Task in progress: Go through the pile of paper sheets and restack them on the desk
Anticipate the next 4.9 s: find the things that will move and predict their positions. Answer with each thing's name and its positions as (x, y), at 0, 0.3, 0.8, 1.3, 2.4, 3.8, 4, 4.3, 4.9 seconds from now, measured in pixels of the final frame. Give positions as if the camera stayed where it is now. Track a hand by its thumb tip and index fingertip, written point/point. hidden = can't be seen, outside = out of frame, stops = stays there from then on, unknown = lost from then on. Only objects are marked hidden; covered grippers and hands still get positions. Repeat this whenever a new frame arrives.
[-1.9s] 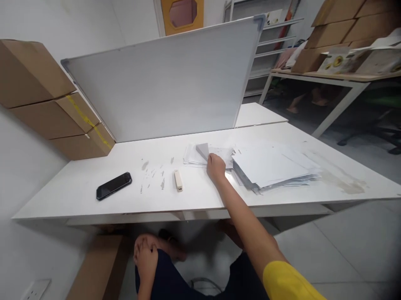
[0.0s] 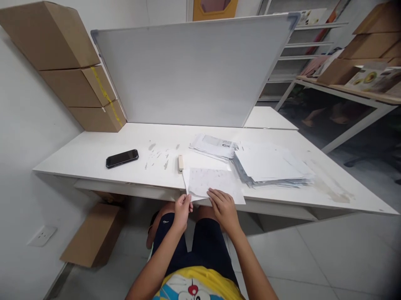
greyish sheet with faint marks: (212, 182) (216, 179) (149, 157) stops
plain white paper sheet: (210, 197) (190, 189) (176, 203) (171, 189) (189, 186) hidden (266, 162) stops
left hand: (190, 193)/(189, 204) (168, 199)/(172, 208) (154, 213)/(159, 213) (151, 196)/(155, 203) (164, 191)/(166, 201) (184, 177)/(179, 161) (184, 178)/(179, 162) (184, 178)/(180, 163) (180, 178)/(178, 164)
right hand: (212, 200)/(206, 193) (218, 194)/(211, 188) (151, 169)/(145, 170) (194, 185)/(194, 179) (210, 205)/(216, 199) unknown

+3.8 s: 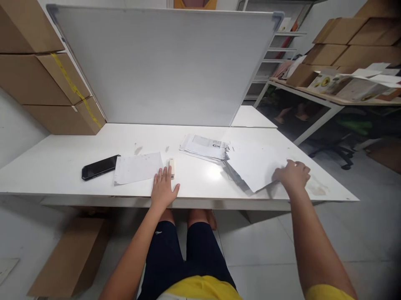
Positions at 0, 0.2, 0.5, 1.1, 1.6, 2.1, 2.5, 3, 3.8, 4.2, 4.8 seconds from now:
greyish sheet with faint marks: (138, 167) (138, 167) (138, 167) (138, 167) (139, 195) (142, 202) (141, 208) (127, 222) (171, 225) (191, 248) (193, 249)
printed sheet with portrait photo: (206, 147) (206, 147) (206, 147) (207, 150) (200, 175) (184, 199) (211, 187) (143, 172) stops
left hand: (177, 185)/(170, 168) (177, 185)/(170, 168) (177, 186)/(171, 169) (173, 186)/(170, 171) (156, 208)/(162, 200) (168, 221)/(171, 221) (169, 224)/(174, 225) (155, 233)/(163, 228) (186, 249)/(176, 250) (189, 276)/(180, 278) (174, 243)/(175, 231)

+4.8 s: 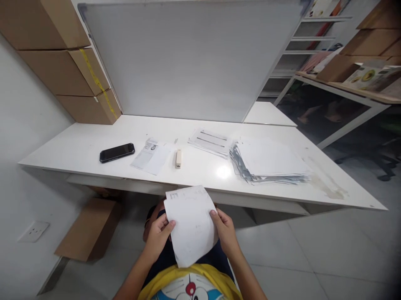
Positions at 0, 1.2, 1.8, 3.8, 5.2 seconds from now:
greyish sheet with faint marks: (191, 225) (190, 211) (188, 216) (269, 157) (269, 157)
sheet with two dark stripes: (212, 140) (212, 140) (212, 140) (212, 140) (151, 181)
left hand: (175, 220)/(177, 212) (159, 203)/(161, 199) (165, 201)/(167, 203) (184, 165)/(178, 149) unknown
right hand: (211, 211)/(210, 220) (212, 217)/(210, 210) (210, 208)/(206, 210) (260, 136)/(262, 128) (171, 191)/(166, 190)

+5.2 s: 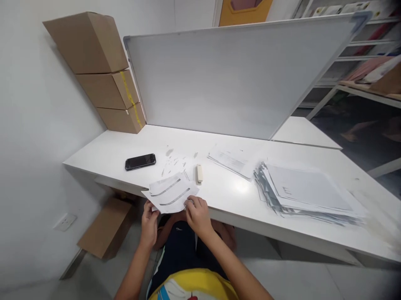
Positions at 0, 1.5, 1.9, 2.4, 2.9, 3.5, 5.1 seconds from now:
sheet with two dark stripes: (170, 193) (193, 215) (209, 208) (217, 206) (228, 200) (224, 195) (301, 188)
right hand: (190, 206)/(185, 204) (215, 213)/(211, 206) (230, 207)/(227, 200) (241, 228)/(237, 226) (228, 219)/(224, 218) (224, 209)/(222, 215) (275, 191)/(270, 194)

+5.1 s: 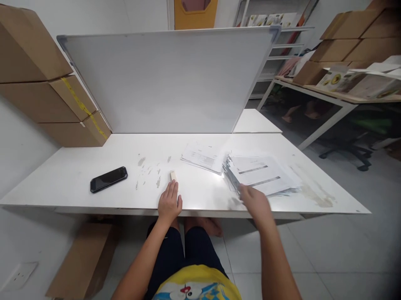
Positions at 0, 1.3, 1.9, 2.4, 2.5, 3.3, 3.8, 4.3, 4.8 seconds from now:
printed form with table: (204, 156) (200, 162) (199, 166) (199, 168) (197, 169) (198, 166) (196, 179) (196, 204) (198, 206)
left hand: (179, 196)/(178, 181) (178, 199)/(180, 185) (179, 198)/(179, 186) (179, 199)/(180, 186) (180, 199)/(180, 186) (179, 200)/(180, 187) (196, 210)/(194, 195) (196, 208)/(204, 206) (197, 212)/(199, 208)
right hand: (241, 184)/(238, 187) (207, 176)/(210, 172) (207, 181)/(209, 175) (203, 183)/(208, 176) (203, 183)/(208, 176) (204, 179)/(207, 177) (214, 199)/(210, 200) (220, 226)/(210, 217) (227, 228)/(218, 213)

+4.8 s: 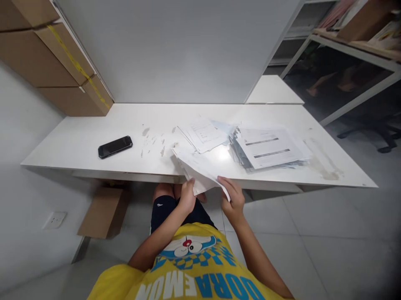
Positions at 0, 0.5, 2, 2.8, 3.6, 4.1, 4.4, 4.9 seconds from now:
printed form with table: (197, 171) (194, 170) (188, 198) (194, 203) (199, 192) (201, 170) (203, 170) hidden
left hand: (196, 177)/(199, 174) (200, 180)/(204, 182) (171, 193)/(173, 191) (171, 189)/(172, 188) (175, 174)/(175, 172) (176, 159)/(176, 148) (180, 163)/(183, 153) (182, 165)/(181, 150)
right hand: (224, 190)/(216, 177) (217, 179)/(212, 168) (224, 183)/(215, 182) (216, 190)/(209, 183) (221, 182)/(215, 176) (222, 165)/(218, 164) (224, 164)/(219, 162) unknown

